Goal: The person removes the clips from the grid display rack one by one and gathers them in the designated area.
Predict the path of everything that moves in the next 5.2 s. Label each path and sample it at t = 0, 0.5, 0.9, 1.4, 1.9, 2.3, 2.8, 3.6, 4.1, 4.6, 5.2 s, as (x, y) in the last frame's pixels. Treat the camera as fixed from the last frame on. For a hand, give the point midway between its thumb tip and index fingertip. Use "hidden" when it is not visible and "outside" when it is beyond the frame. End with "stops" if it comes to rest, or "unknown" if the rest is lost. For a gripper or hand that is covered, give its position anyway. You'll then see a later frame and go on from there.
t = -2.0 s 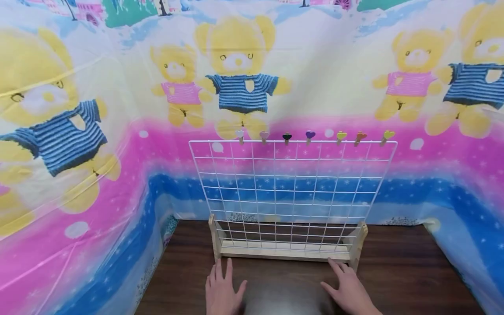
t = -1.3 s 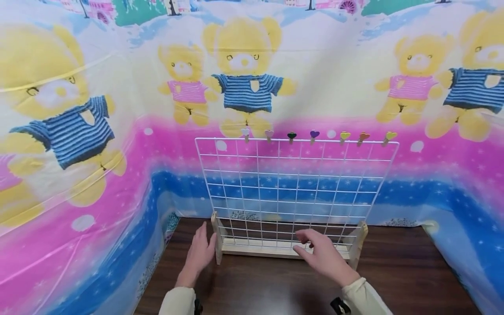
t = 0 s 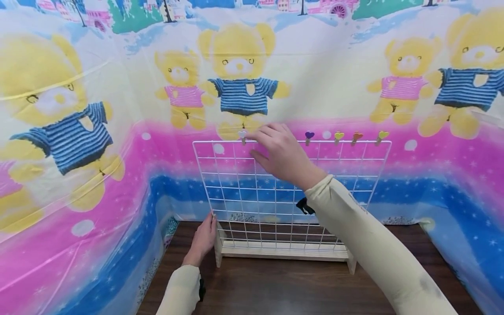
white heart clip: (243, 136) (243, 136) (244, 137) (243, 137) (242, 134) (242, 132) (258, 147) (305, 198) (318, 237) (322, 258) (318, 272)
right hand: (242, 147) (236, 139) (236, 140) (236, 140) (235, 136) (235, 134) (252, 148) (293, 195) (307, 231) (313, 252) (309, 265)

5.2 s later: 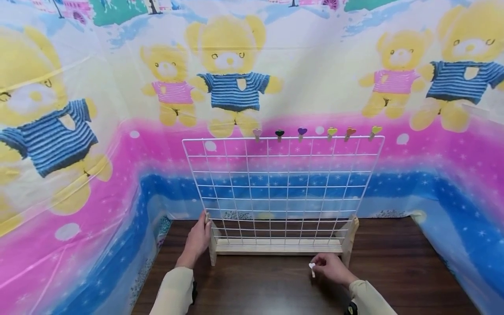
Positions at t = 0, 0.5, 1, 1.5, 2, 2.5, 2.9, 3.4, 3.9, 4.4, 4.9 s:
white heart clip: (312, 269) (309, 275) (308, 277) stops
right hand: (304, 261) (301, 269) (301, 270) (300, 269) (305, 255) (298, 238) (294, 215) (287, 186) (271, 155) (257, 136) (248, 137)

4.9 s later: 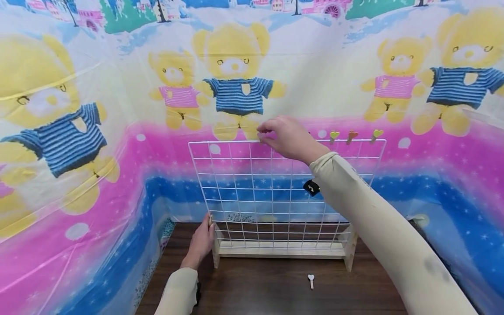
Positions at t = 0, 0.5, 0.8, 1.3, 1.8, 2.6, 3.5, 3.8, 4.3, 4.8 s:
pink heart clip: (261, 137) (261, 138) (261, 138) (261, 137) (258, 137) (277, 144) (315, 204) (323, 231) (330, 266) (332, 278)
right hand: (253, 139) (253, 141) (253, 141) (254, 139) (250, 138) (267, 145) (301, 201) (310, 225) (318, 256) (321, 269)

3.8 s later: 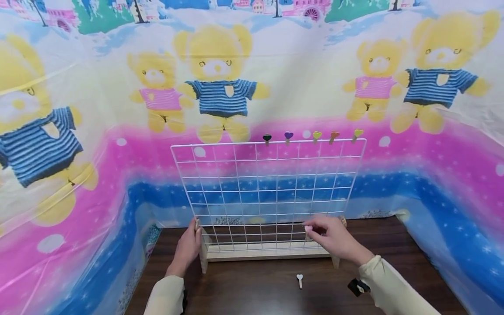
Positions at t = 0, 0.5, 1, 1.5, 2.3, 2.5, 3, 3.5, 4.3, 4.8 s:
pink heart clip: (308, 231) (315, 264) (318, 276) (314, 279) stops
right hand: (296, 225) (305, 255) (308, 268) (303, 271) (303, 271) (302, 271) (304, 260) (299, 240) (290, 179) (275, 145)

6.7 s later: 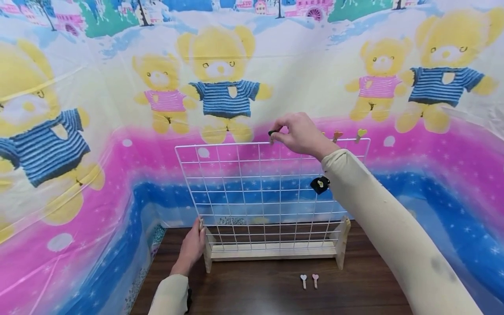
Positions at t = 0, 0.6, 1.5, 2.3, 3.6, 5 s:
dark green heart clip: (272, 136) (280, 136) (315, 198) (324, 251) (327, 280) (327, 279)
right hand: (265, 139) (274, 139) (305, 198) (312, 244) (317, 274) (319, 240)

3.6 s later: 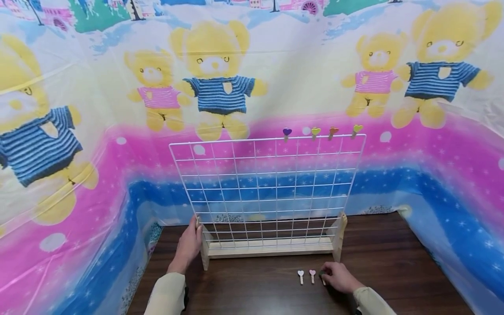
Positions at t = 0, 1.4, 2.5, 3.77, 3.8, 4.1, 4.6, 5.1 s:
purple heart clip: (287, 133) (287, 133) (287, 133) (287, 134) (287, 134) (288, 135) (293, 134) (307, 167)
right hand: (314, 269) (315, 237) (291, 152) (277, 139) (277, 139) (279, 137) (284, 138) (297, 171)

